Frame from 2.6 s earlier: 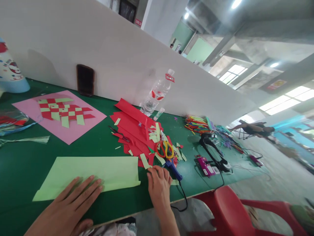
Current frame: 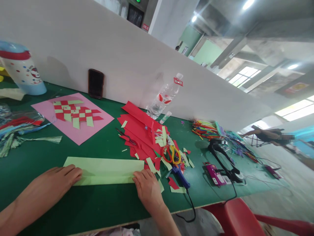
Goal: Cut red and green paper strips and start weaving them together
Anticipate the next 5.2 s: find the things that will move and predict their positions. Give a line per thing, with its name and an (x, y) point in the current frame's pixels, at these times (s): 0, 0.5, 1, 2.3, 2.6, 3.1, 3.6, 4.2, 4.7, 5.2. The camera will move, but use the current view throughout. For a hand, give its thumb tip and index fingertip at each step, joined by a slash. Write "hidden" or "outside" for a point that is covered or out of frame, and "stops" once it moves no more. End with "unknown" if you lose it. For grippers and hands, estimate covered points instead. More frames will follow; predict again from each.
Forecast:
right hand: (135, 175)/(133, 177) (138, 175)/(135, 181) (138, 173)/(137, 178) (140, 168)/(138, 170) (139, 167)/(137, 169) (139, 168)/(134, 166) (84, 192)/(92, 168) (94, 193)/(102, 168) (121, 186)/(126, 166) (126, 185)/(133, 166)

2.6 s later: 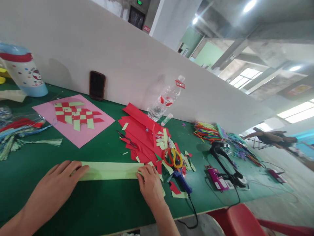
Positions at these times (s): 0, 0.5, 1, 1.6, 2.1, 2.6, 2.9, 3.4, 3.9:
left hand: (71, 175)/(86, 170) (91, 207)/(95, 177) (93, 208)/(92, 179) (89, 210)/(91, 179) (72, 206)/(74, 178) (80, 199)/(80, 173) (95, 205)/(102, 178) (90, 209)/(92, 180) (69, 202)/(74, 178)
right hand: (140, 171)/(138, 173) (140, 172)/(135, 169) (84, 197)/(92, 172) (94, 198)/(103, 171) (121, 190)/(127, 169) (127, 189)/(134, 169) (110, 192)/(119, 169) (98, 197)/(108, 171) (125, 194)/(131, 173)

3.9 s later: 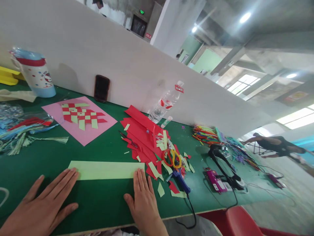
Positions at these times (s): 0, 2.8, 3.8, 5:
light green paper sheet: (106, 170) (105, 184) stops
left hand: (74, 197)/(79, 173) (72, 192)/(80, 185) (72, 196)/(78, 194) (67, 184)/(68, 183)
right hand: (126, 192)/(132, 171) (134, 188)/(132, 182) (132, 194)/(128, 194) (139, 184)/(135, 186)

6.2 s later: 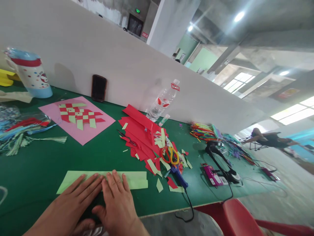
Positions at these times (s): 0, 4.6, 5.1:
folded red paper sheet: (140, 119) (138, 111) (146, 125)
right hand: (95, 203)/(102, 179) (141, 127)/(144, 122) (120, 144)/(121, 139)

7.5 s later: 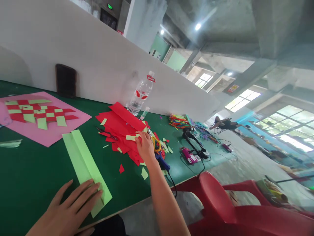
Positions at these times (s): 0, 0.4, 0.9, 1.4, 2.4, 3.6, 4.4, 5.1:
small craft knife: (108, 136) (108, 136) (107, 129) (105, 123) (116, 212) (118, 202) (116, 200) (116, 199)
left hand: (90, 215)/(102, 193) (83, 216)/(102, 195) (99, 199)/(105, 189) (98, 199)/(105, 187) (97, 214)/(106, 190) (97, 213)/(107, 188) (98, 213)/(109, 190) (97, 213)/(109, 191)
right hand: (137, 138)/(135, 132) (103, 195)/(96, 191) (103, 134)/(104, 129) (98, 123)/(102, 119) (123, 222)/(115, 214) (129, 209)/(119, 202) (127, 203)/(118, 199) (128, 201)/(118, 198)

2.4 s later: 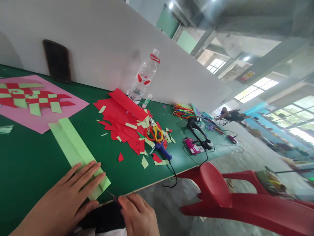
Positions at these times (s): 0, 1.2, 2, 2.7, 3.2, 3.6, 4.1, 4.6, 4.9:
light green paper sheet: (78, 155) (79, 157) (79, 156) (79, 157) (81, 158) stops
small craft knife: (116, 198) (116, 190) (115, 187) (115, 187) (115, 189) (114, 188) (112, 185) (111, 183) (111, 182)
right hand: (122, 207)/(114, 200) (127, 197)/(118, 189) (126, 191)/(117, 187) (127, 189)/(117, 186) (127, 191)/(117, 188) (125, 190)/(115, 187) (124, 187)/(114, 184) (122, 186)/(113, 183) (121, 184)/(114, 182)

